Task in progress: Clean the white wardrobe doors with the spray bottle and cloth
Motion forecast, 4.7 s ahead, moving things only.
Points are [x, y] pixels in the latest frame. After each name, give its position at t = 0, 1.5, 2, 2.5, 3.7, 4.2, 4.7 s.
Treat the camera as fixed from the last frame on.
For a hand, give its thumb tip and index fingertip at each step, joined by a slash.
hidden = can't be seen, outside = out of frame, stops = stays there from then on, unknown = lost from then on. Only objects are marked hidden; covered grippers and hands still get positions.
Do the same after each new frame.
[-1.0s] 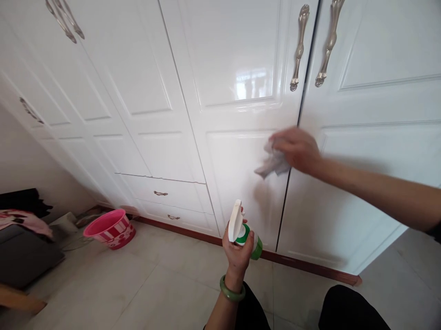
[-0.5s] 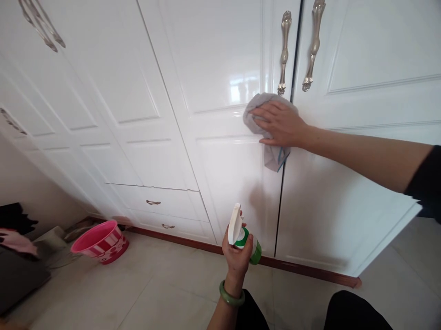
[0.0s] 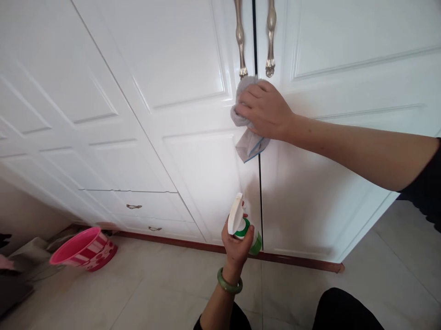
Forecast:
white and green spray bottle: [244, 229] outside outside outside hidden outside outside
grey cloth with blue trim: [248, 119] [291, 180] [290, 149] [245, 123] [333, 101] [384, 68] outside
left hand: [251, 225]/[243, 209] outside/[149, 13] outside outside/[154, 6] unknown
right hand: [250, 120]/[240, 112] [266, 150]/[269, 171] [295, 123]/[294, 145] [223, 119]/[238, 129] [351, 73]/[314, 115] outside/[366, 89] unknown

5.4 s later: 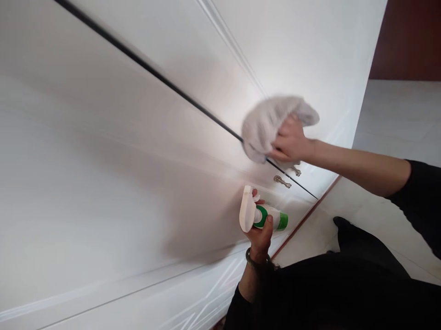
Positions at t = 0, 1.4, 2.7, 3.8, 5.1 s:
white and green spray bottle: [264, 216] [262, 224] [265, 225] [270, 219] [274, 209]
grey cloth with blue trim: [274, 126] [254, 113] outside outside outside
left hand: [269, 214]/[259, 201] [266, 219]/[253, 204] [269, 220]/[254, 202] [275, 215]/[262, 199] [280, 207]/[269, 190]
right hand: [261, 157]/[262, 146] [231, 140]/[233, 125] unknown

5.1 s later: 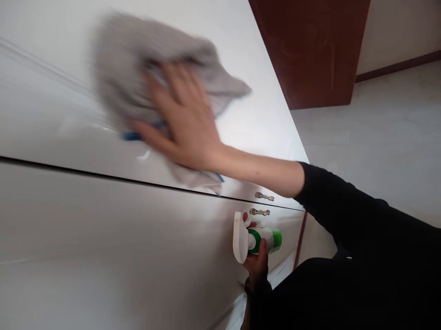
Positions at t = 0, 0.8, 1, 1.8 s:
grey cloth with blue trim: [169, 92] hidden hidden [258, 165]
left hand: [262, 237]/[249, 223] [256, 245]/[247, 228] [257, 244]/[249, 228] [258, 242]/[248, 227]

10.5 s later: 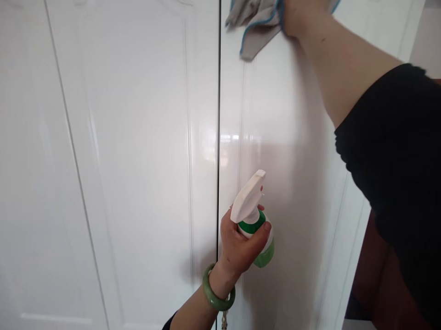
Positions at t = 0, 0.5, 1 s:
white and green spray bottle: [254, 223] [255, 224] [196, 176]
left hand: [268, 222]/[262, 205] [269, 220]/[265, 201] [207, 161]/[202, 149]

